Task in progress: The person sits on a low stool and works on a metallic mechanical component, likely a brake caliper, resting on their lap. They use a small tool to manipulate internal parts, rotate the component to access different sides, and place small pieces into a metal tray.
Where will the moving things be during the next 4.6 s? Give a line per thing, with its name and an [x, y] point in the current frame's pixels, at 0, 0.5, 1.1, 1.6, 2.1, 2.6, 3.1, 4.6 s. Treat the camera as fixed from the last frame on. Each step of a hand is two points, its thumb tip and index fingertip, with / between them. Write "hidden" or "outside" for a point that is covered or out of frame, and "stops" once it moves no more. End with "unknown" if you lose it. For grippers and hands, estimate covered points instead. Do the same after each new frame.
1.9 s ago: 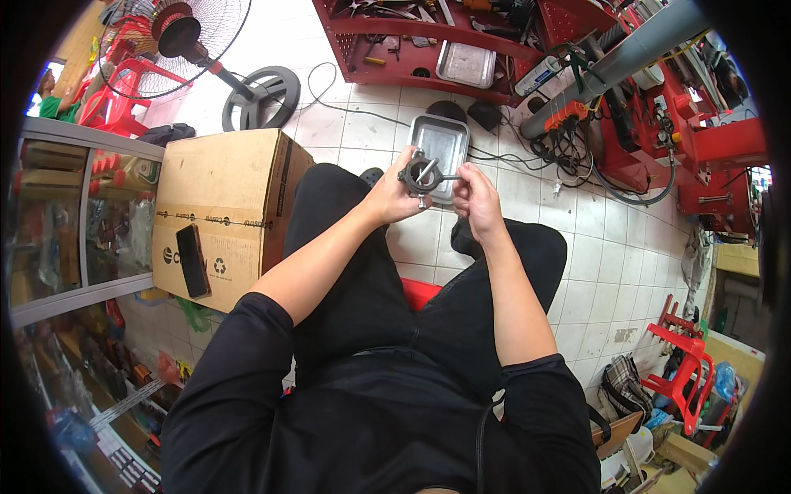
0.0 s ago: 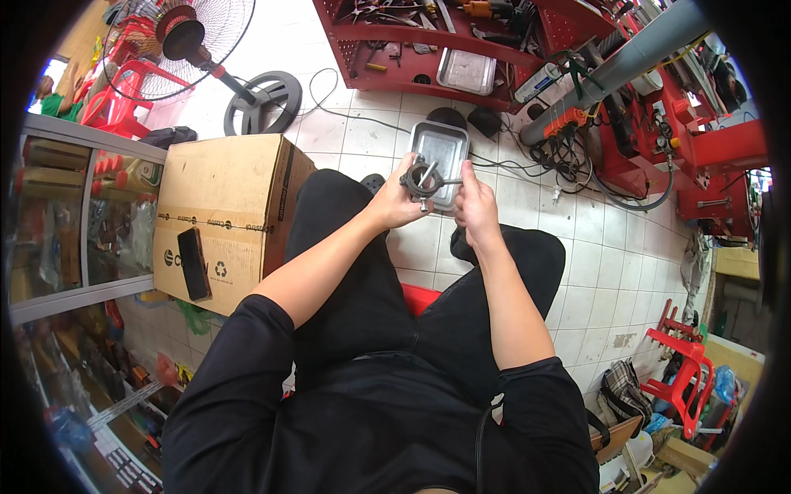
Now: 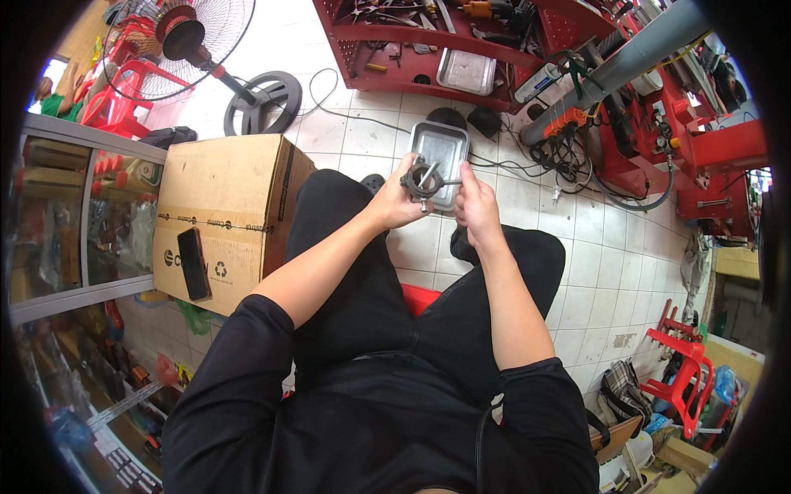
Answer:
metal cylindrical puller assembly with toothed end: [421, 182] [415, 184] [415, 189] [414, 194] [413, 200] [412, 199] [414, 200] [412, 192]
long dark steel bolt: [452, 182] [449, 174] [449, 172] [449, 176] [450, 175] [448, 179] [482, 181] [485, 183]
silver hex-head bolt: [424, 205] [416, 193] [415, 184] hidden hidden hidden hidden hidden
left hand: [429, 204]/[428, 179] [427, 199]/[423, 177] [426, 198]/[426, 187] [426, 202]/[429, 191] [420, 197]/[435, 189] [424, 197]/[426, 191] [423, 201]/[432, 190] [414, 162]/[439, 172]
right hand: [467, 164]/[465, 193] [463, 172]/[458, 171] [458, 170]/[457, 185] [462, 176]/[459, 178] [457, 180]/[461, 169] [461, 174]/[464, 181] [485, 169]/[473, 174] [487, 165]/[480, 172]

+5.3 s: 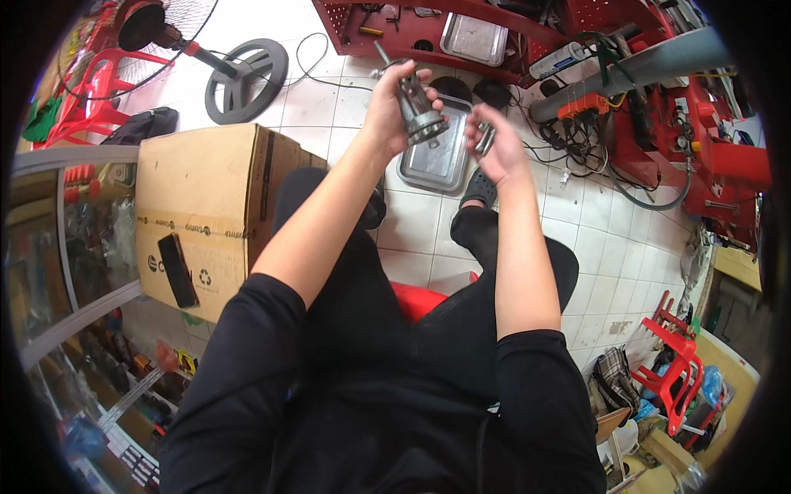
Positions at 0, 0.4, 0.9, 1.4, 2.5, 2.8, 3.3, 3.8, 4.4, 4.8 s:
metal cylindrical puller assembly with toothed end: [415, 105] [406, 102] [407, 84] [417, 81] [428, 194] [423, 183] [430, 185] stops
long dark steel bolt: [483, 138] [443, 184] [439, 173] [419, 173] hidden hidden hidden hidden hidden hidden
silver hex-head bolt: [377, 74] [372, 82] [374, 63] [383, 57] [461, 174] [456, 167] stops
left hand: [408, 62]/[425, 75] [400, 69]/[412, 80] [391, 53]/[413, 66] [401, 48]/[425, 65] [428, 134]/[456, 179] [422, 132]/[443, 171] [430, 137]/[449, 174] [423, 135]/[443, 168] [430, 137]/[450, 171] [430, 137]/[450, 171]
right hand: [481, 112]/[474, 114] [439, 167]/[438, 169] [438, 174]/[438, 168] [437, 174]/[436, 166] [459, 178]/[456, 169] [465, 155]/[453, 175] [464, 157]/[458, 182] [455, 159]/[452, 164] [461, 165]/[455, 176] [457, 165]/[455, 178]

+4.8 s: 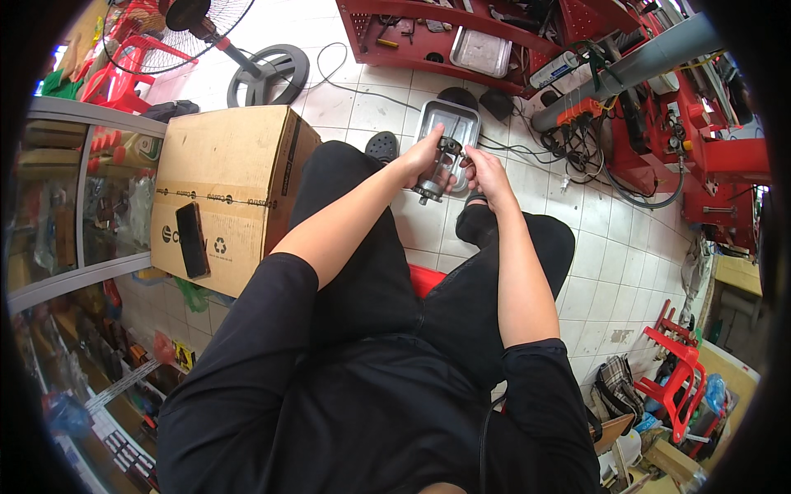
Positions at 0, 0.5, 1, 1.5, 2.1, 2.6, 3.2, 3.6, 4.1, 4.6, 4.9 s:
left hand: [442, 125]/[458, 159] [441, 125]/[459, 157] [441, 126]/[458, 157] [441, 127]/[456, 158] [444, 129]/[460, 160] [454, 149]/[460, 157] [459, 151]/[463, 157] [458, 158]/[462, 159] [459, 159]/[460, 156] [462, 148]/[465, 156] [460, 146]/[463, 152]
right hand: [465, 151]/[463, 164] [467, 153]/[465, 158] [471, 148]/[466, 155] [468, 151]/[464, 154] [470, 153]/[464, 154] [474, 150]/[474, 146] [475, 147]/[471, 148] [473, 151]/[472, 146] [476, 147]/[474, 152] [474, 153]/[476, 149] [478, 141]/[476, 143]

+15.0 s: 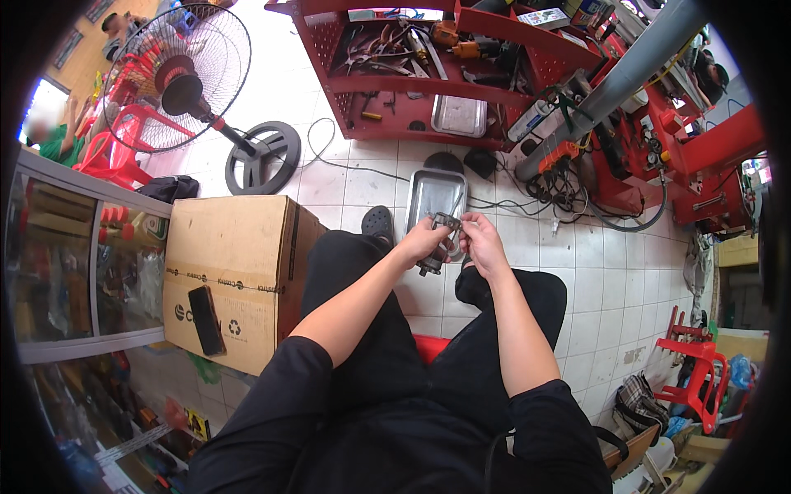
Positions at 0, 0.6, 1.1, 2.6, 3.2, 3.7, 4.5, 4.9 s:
metal cylindrical puller assembly with toothed end: [438, 243] [440, 241] [445, 242] [423, 230] [429, 222] [385, 203] [423, 248] [415, 242]
silver hex-head bolt: [463, 227] [467, 235] hidden [488, 206] [508, 191] [482, 207] [444, 240] [442, 239]
left hand: [449, 230]/[449, 231] [450, 231]/[450, 227] [457, 236]/[449, 222] [425, 217]/[423, 216] [425, 201]/[425, 205] [400, 199]/[376, 170] [444, 248]/[442, 241] [438, 240]/[433, 234]
right hand: [464, 221]/[462, 218] [483, 213]/[458, 222] [474, 211]/[440, 217] [491, 195]/[483, 186] [513, 193]/[505, 184] [483, 194]/[471, 183] [461, 238]/[454, 239] [452, 233]/[447, 250]

